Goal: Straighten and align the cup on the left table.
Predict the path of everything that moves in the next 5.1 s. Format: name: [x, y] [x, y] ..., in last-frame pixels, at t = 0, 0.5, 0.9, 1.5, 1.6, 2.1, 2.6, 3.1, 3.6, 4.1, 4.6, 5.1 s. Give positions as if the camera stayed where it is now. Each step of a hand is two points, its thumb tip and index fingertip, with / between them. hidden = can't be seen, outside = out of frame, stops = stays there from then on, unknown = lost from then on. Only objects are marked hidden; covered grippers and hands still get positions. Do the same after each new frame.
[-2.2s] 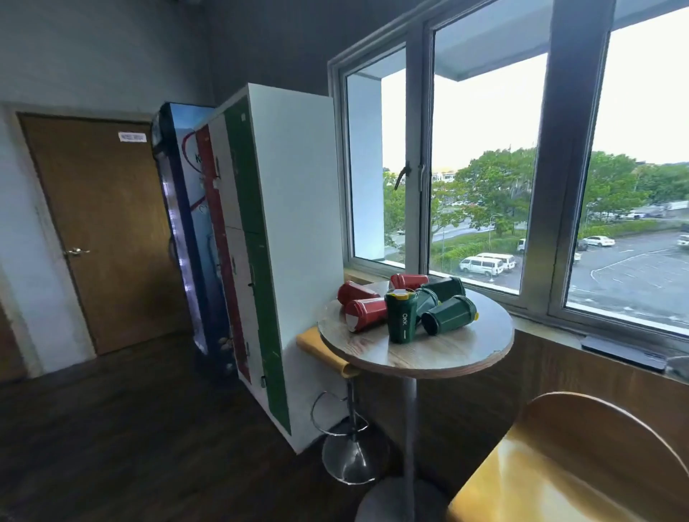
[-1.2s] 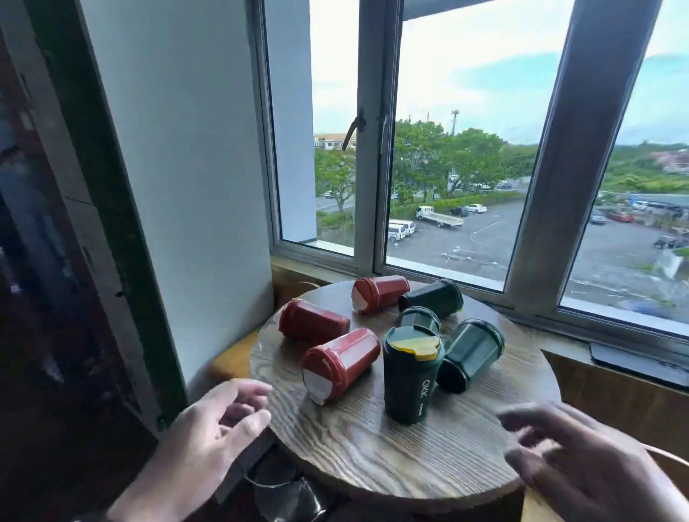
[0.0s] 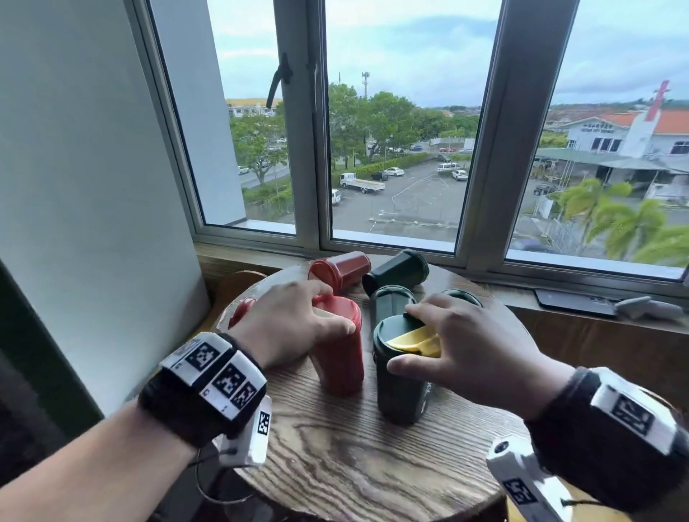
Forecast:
green cup with yellow lid flap: [391, 303] [391, 303] [391, 308] [382, 299] [380, 295] stops
green cup with yellow lid flap: [461, 300] [461, 300] [461, 300] [461, 300] [461, 300] [461, 300] [448, 330] [442, 316] stops
green cup with yellow lid flap: [395, 272] [395, 272] [395, 272] [395, 272] [395, 272] [395, 272] [395, 272] [395, 272] [395, 272] [400, 272] [425, 260] [427, 263]
left hand: [355, 326]/[333, 288] [371, 320]/[347, 286] [368, 321]/[346, 286] [365, 318]/[344, 285] [366, 318]/[345, 286] [367, 319]/[346, 287] [370, 322]/[349, 286] [367, 323]/[348, 287] [368, 320]/[349, 285] [371, 319]/[355, 279] [373, 319]/[354, 278] [339, 272]/[328, 259]
right hand: [388, 368]/[403, 322] [435, 294]/[434, 281] [384, 306]/[404, 303] [389, 287]/[391, 271] [387, 288]/[392, 270] [401, 292]/[394, 277] [437, 290]/[454, 304] [442, 321]/[428, 277] [442, 254]/[443, 247] [424, 288]/[399, 261] [432, 267]/[406, 241] [430, 270]/[409, 246]

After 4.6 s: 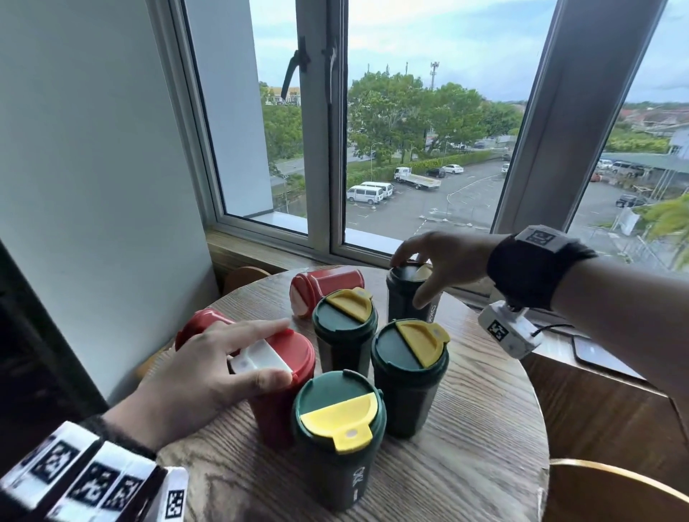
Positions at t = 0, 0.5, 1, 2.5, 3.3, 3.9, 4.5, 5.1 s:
green cup with yellow lid flap: [412, 293] [411, 300] [396, 296] [398, 293] [396, 303] [400, 300] [404, 304] [404, 304]
red cup with white lid flap: [322, 288] [322, 288] [322, 288] [347, 277] stops
red cup with white lid flap: [203, 328] [203, 328] [203, 328] [203, 328] [232, 341] [290, 298] [295, 301] [294, 305]
left hand: [287, 381]/[294, 316] [250, 315]/[269, 286] [306, 292]/[288, 267] [362, 286]/[370, 259] [179, 365]/[218, 317] [296, 303]/[301, 264] [295, 292]/[299, 256] [284, 303]/[298, 261]
right hand: [416, 305]/[394, 267] [411, 309]/[395, 274] [412, 307]/[398, 272] [416, 309]/[396, 270] [420, 311]/[386, 279] [422, 312]/[387, 278] [390, 255]/[376, 236] [335, 264]/[328, 260]

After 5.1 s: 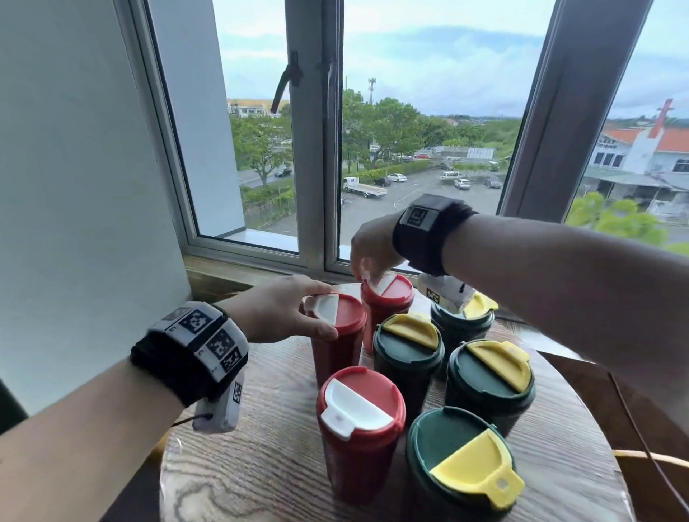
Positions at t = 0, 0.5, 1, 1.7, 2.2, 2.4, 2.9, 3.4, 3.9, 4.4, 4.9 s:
red cup with white lid flap: [361, 433] [361, 433] [361, 433] [361, 433] [348, 427] [348, 422] [352, 410] [400, 436] stops
green cup with yellow lid flap: [461, 474] [461, 474] [461, 474] [461, 474] [461, 474] [461, 474] [461, 474] [461, 474] [436, 486] [424, 493] [380, 492]
green cup with yellow lid flap: [408, 360] [408, 360] [408, 360] [408, 360] [413, 366] [410, 369] [414, 370] [423, 366] stops
green cup with yellow lid flap: [488, 390] [488, 390] [488, 390] [488, 390] [488, 390] [488, 390] [488, 390] [487, 396] [503, 425] [504, 469] [467, 469]
red cup with white lid flap: [337, 336] [338, 335] [337, 334] [341, 322] stops
left hand: [337, 336]/[334, 287] [336, 334]/[335, 286] [339, 337]/[334, 287] [385, 409]/[365, 353] [371, 432]/[361, 347] [372, 429]/[356, 341] [372, 407]/[350, 328] [495, 483]/[465, 362] [478, 509]/[494, 450] outside/[451, 498] outside/[402, 512]
right hand: [372, 286]/[359, 282] [375, 267]/[383, 267] [383, 259]/[375, 250] [429, 370]/[390, 329] [429, 382]/[396, 338] [423, 388]/[391, 331] [416, 385]/[395, 327] [522, 414]/[462, 344] [546, 463]/[483, 359] outside/[490, 396] outside/[473, 405]

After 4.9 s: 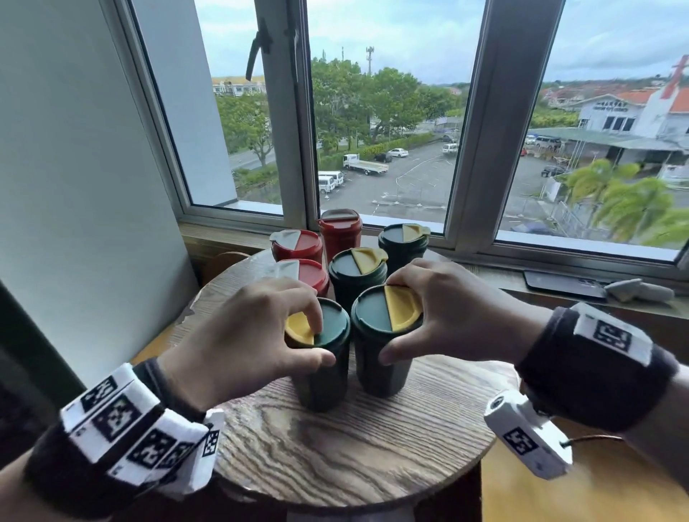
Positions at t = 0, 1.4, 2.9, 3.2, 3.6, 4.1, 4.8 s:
green cup with yellow lid flap: [403, 246] [403, 246] [403, 246] [403, 246] [403, 246] [403, 246] [362, 239]
left hand: [335, 368]/[315, 340] [287, 266]/[284, 271] [289, 267]/[292, 282] [292, 268]/[296, 280] [295, 268]/[298, 279] [283, 220]/[275, 226] [293, 245]/[294, 250]
right hand: [380, 362]/[382, 287] [368, 252]/[379, 259] [383, 263]/[389, 265] [386, 261]/[390, 263] [388, 262]/[393, 265] [417, 224]/[429, 230] [376, 233]/[381, 239]

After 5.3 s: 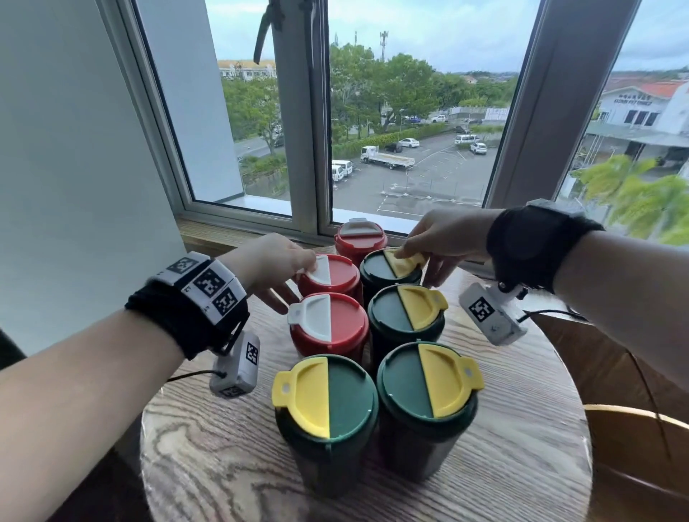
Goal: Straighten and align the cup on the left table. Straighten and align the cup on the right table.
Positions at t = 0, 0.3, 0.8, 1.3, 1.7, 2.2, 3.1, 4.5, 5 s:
left hand: [312, 266]/[312, 280] [313, 261]/[312, 281] [318, 258]/[313, 282] [319, 259]/[315, 282] [316, 258]/[315, 280] [310, 266]/[306, 265] unknown
right hand: [399, 256]/[410, 266] [384, 217]/[384, 208] [356, 230]/[347, 230] [348, 233]/[337, 233] [353, 226]/[337, 230] [422, 223]/[399, 214] unknown

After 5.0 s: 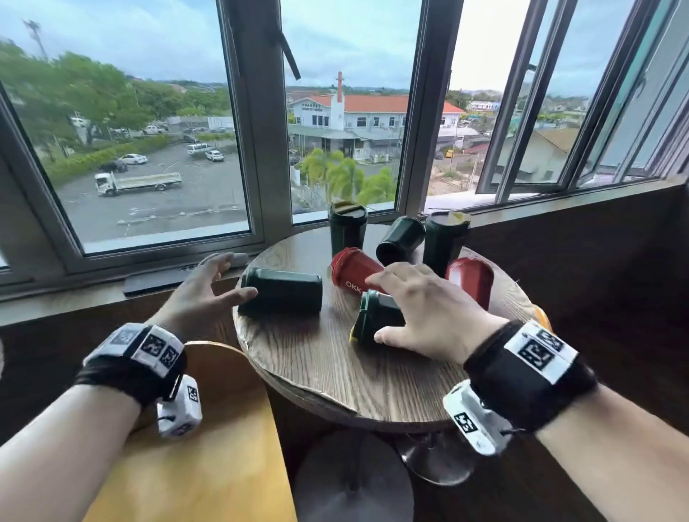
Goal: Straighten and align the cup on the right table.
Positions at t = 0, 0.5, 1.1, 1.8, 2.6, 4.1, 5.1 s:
green cup with yellow lid flap: [281, 293] [282, 294] [283, 293] [320, 293] [320, 291] [320, 292] [359, 287]
red cup with white lid flap: [357, 270] [357, 270] [357, 270] [357, 270] [357, 264] [363, 251] [363, 251]
red cup with white lid flap: [469, 281] [469, 281] [469, 281] [469, 281] [469, 281] [468, 293] [426, 282]
left hand: [254, 294]/[247, 257] [262, 311]/[263, 269] [258, 309]/[263, 268] [331, 292]/[335, 249] [334, 295]/[336, 248] [337, 277]/[334, 251] [406, 282]/[396, 257]
right hand: [374, 338]/[369, 283] [377, 347]/[358, 289] [381, 327]/[388, 265] [428, 243]/[415, 233] [348, 275]/[362, 266] [449, 274]/[479, 277] [448, 276]/[448, 235]

